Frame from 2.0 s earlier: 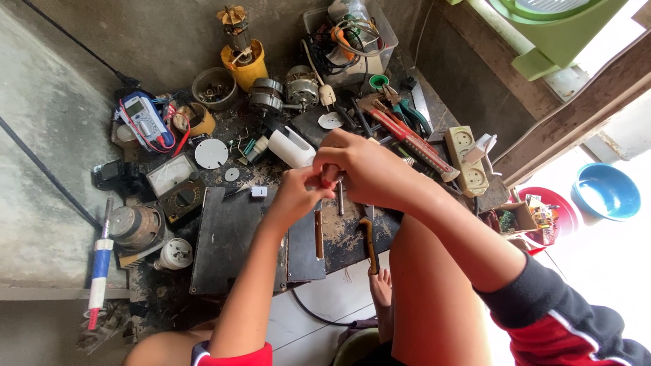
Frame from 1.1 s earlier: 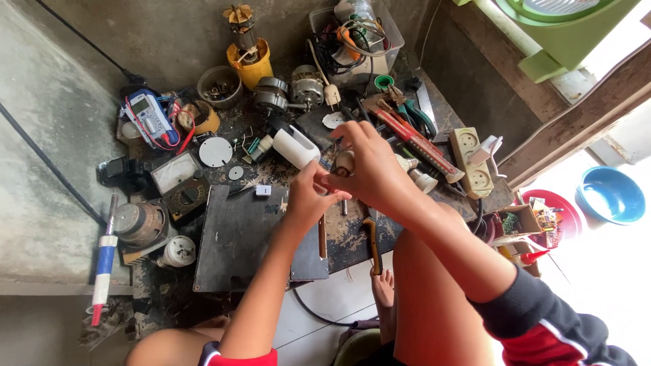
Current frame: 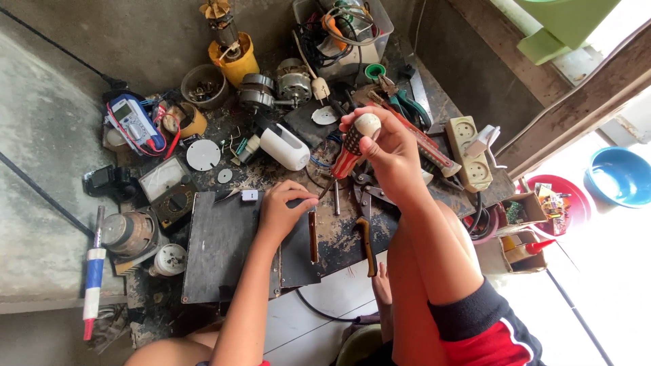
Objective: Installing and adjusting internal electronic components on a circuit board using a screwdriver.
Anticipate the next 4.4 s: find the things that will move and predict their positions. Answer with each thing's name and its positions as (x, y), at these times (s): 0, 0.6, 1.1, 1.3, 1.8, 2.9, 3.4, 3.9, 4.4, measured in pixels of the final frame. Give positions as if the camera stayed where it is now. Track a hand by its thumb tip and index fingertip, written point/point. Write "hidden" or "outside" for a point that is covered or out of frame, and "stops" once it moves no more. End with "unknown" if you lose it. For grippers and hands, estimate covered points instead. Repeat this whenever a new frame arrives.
screwdriver with stars-and-stripes handle: (349, 153) (366, 142) (381, 133) (380, 134) (381, 132) (358, 260) (356, 259) (339, 283) (335, 284)
left hand: (318, 203)/(316, 197) (314, 198)/(313, 198) (326, 221)/(323, 223) (331, 230)/(330, 233) (327, 228)/(330, 231) (316, 285)/(311, 262) (316, 285)/(311, 262) (319, 286)/(313, 264) (348, 292)/(333, 275)
right hand: (360, 137)/(357, 111) (390, 113)/(385, 99) (413, 104)/(410, 94) (411, 102)/(408, 92) (409, 103)/(406, 91) (372, 266)/(374, 226) (368, 266)/(370, 226) (351, 296)/(334, 265) (365, 305)/(328, 289)

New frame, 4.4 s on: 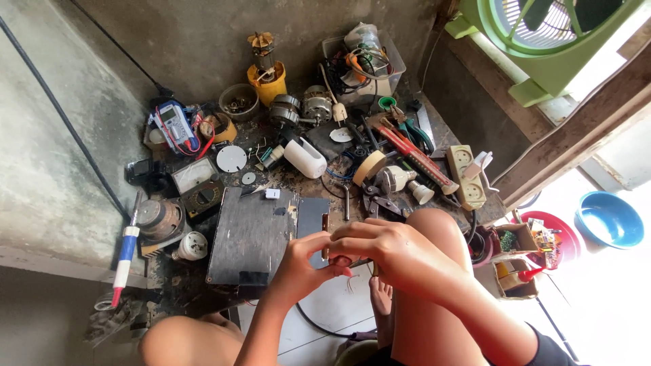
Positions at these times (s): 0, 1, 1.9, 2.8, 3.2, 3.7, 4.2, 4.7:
screwdriver with stars-and-stripes handle: (342, 261) (338, 258) (342, 243) (344, 245) stops
left hand: (351, 275)/(340, 258) (343, 275)/(344, 254) (344, 255)/(347, 254) stops
right hand: (367, 274)/(337, 257) (338, 267)/(354, 256) (361, 253)/(356, 234) (358, 254)/(346, 234) (355, 256)/(347, 236) (358, 256)/(345, 235) (364, 255)/(348, 239) (359, 256)/(350, 243)

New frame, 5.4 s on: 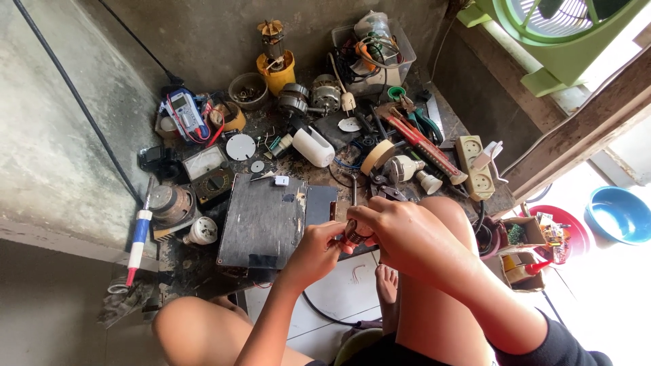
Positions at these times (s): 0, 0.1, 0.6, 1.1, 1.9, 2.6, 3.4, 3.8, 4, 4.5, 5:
screwdriver with stars-and-stripes handle: (353, 233) (353, 233) (349, 228) (373, 226) (367, 227) (361, 222) (377, 215) (365, 232) (376, 254) (345, 229) (377, 208)
left hand: (349, 239)/(349, 253) (351, 239)/(349, 253) (350, 240)/(346, 244) (333, 261)/(333, 238) (371, 235)/(377, 179) (385, 214)/(389, 223) (397, 210)/(397, 225) (386, 229)/(377, 249) (388, 261)/(380, 273) (365, 223)/(361, 240) (331, 268)/(331, 237)
right hand: (366, 241)/(361, 228) (367, 240)/(361, 227) (358, 264)/(354, 218) (343, 253)/(345, 244) (343, 249)/(341, 242) (338, 235)/(344, 238) (333, 249)/(341, 246) (347, 253)/(342, 247) (362, 262)/(362, 254) (337, 266)/(346, 248) (349, 216)/(365, 226)

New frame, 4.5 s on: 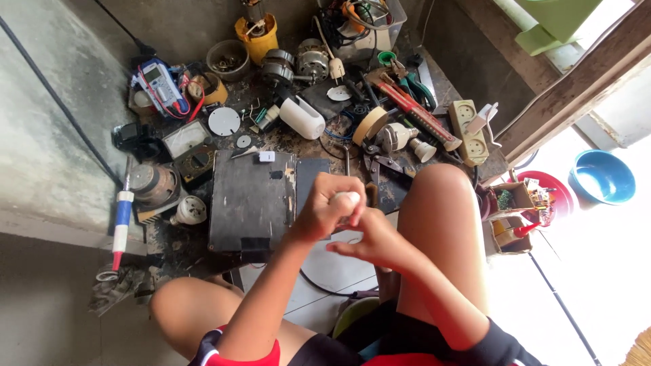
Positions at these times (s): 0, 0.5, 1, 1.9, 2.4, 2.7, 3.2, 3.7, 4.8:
screwdriver with stars-and-stripes handle: (341, 208) (372, 185) (374, 199) (372, 200) (371, 199) (371, 201) (386, 211) (383, 208) (375, 214)
left hand: (362, 202)/(358, 219) (325, 248)/(325, 216) stops
right hand: (332, 246)/(340, 227) (343, 194)/(359, 204) (345, 207)/(360, 216) (342, 208)/(357, 216) (341, 208)/(357, 216) (340, 210)/(356, 219) (357, 208)/(368, 221) (355, 207)/(365, 221) (344, 212)/(355, 225)

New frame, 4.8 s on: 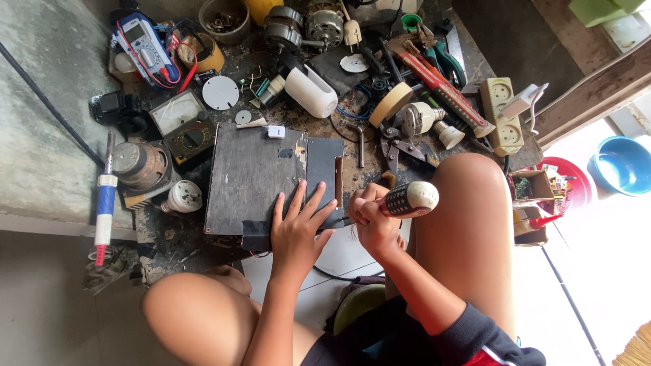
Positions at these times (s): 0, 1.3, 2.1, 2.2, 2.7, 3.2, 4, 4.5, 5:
screwdriver with stars-and-stripes handle: (391, 205) (390, 204) (370, 193) (376, 189) (390, 205) (383, 189) (382, 206) (382, 192) (394, 191)
left hand: (331, 231)/(335, 203) (330, 231)/(334, 203) (331, 230)/(334, 204) (331, 230)/(335, 203) (334, 230)/(334, 205) (406, 206)/(421, 177) (379, 227)/(388, 183) (351, 215)/(351, 214) (339, 200)/(349, 200)
right hand: (356, 202)/(368, 216) (356, 202)/(368, 217) (348, 207)/(342, 203) (353, 209)/(354, 202) (362, 221)/(369, 221) (371, 220)/(384, 196) (385, 233)/(371, 203) (377, 217)/(375, 191) (385, 210)/(383, 189)

